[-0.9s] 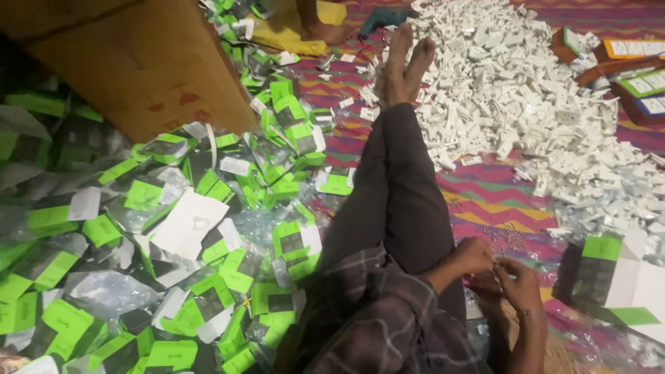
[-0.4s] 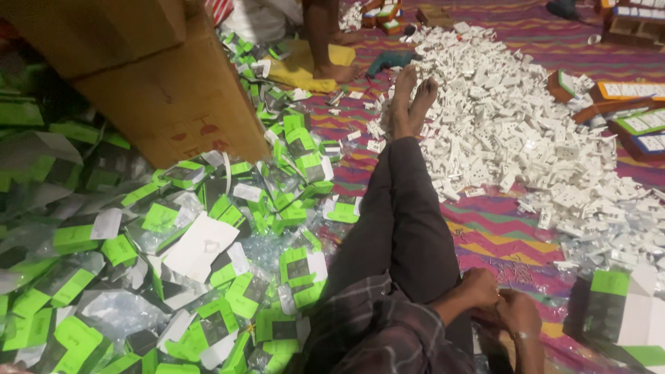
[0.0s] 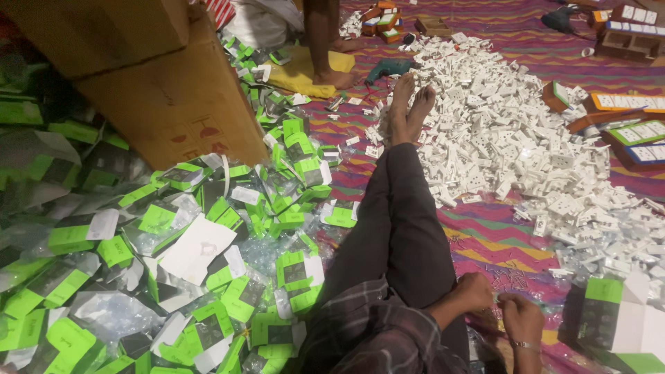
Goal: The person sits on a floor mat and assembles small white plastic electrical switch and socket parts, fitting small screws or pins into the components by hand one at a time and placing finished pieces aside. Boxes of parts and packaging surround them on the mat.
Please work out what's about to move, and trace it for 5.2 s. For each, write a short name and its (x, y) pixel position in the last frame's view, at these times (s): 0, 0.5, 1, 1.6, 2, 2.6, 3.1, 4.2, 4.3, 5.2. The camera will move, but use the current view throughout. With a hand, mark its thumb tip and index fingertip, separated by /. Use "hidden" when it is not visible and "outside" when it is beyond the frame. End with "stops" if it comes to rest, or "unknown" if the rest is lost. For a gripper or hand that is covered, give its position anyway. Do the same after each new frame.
small metal screws: (496, 298) (496, 296) (499, 296) (497, 294) (497, 291) (497, 287) (485, 278) (494, 286) (499, 289) (493, 292)
left hand: (497, 295)/(491, 295) (502, 290)/(497, 299) (509, 286)/(503, 287) (508, 285)/(505, 289) (501, 277)/(498, 283) (503, 279)/(495, 283) (489, 264)/(494, 270) (500, 282)/(496, 289) (504, 286)/(503, 289) (498, 292)/(497, 298)
right hand: (506, 292)/(498, 289) (499, 289)/(494, 293) (505, 287)/(497, 295) (504, 286)/(495, 299) (489, 299)/(491, 317) (494, 274)/(495, 273) (478, 280)/(484, 264) (496, 285)/(499, 284) (499, 288)/(502, 285) (498, 288)/(497, 282)

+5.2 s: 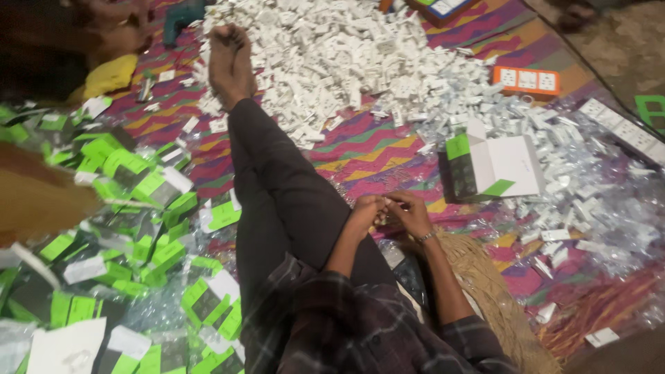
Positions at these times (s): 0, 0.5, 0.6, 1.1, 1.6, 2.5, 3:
small metal screws: (386, 202) (398, 206) (398, 208) (394, 205) (393, 204) (396, 197) (386, 197)
left hand: (390, 198)/(391, 203) (403, 204)/(397, 208) (406, 208)/(396, 211) (397, 203)/(391, 205) (394, 198)/(390, 203) (396, 192)/(393, 195) (385, 185)/(390, 192)
right hand: (386, 199)/(383, 193) (398, 206)/(399, 200) (401, 209)/(401, 201) (397, 205)/(392, 200) (392, 201)/(390, 206) (392, 196)/(391, 195) (385, 197)/(386, 194)

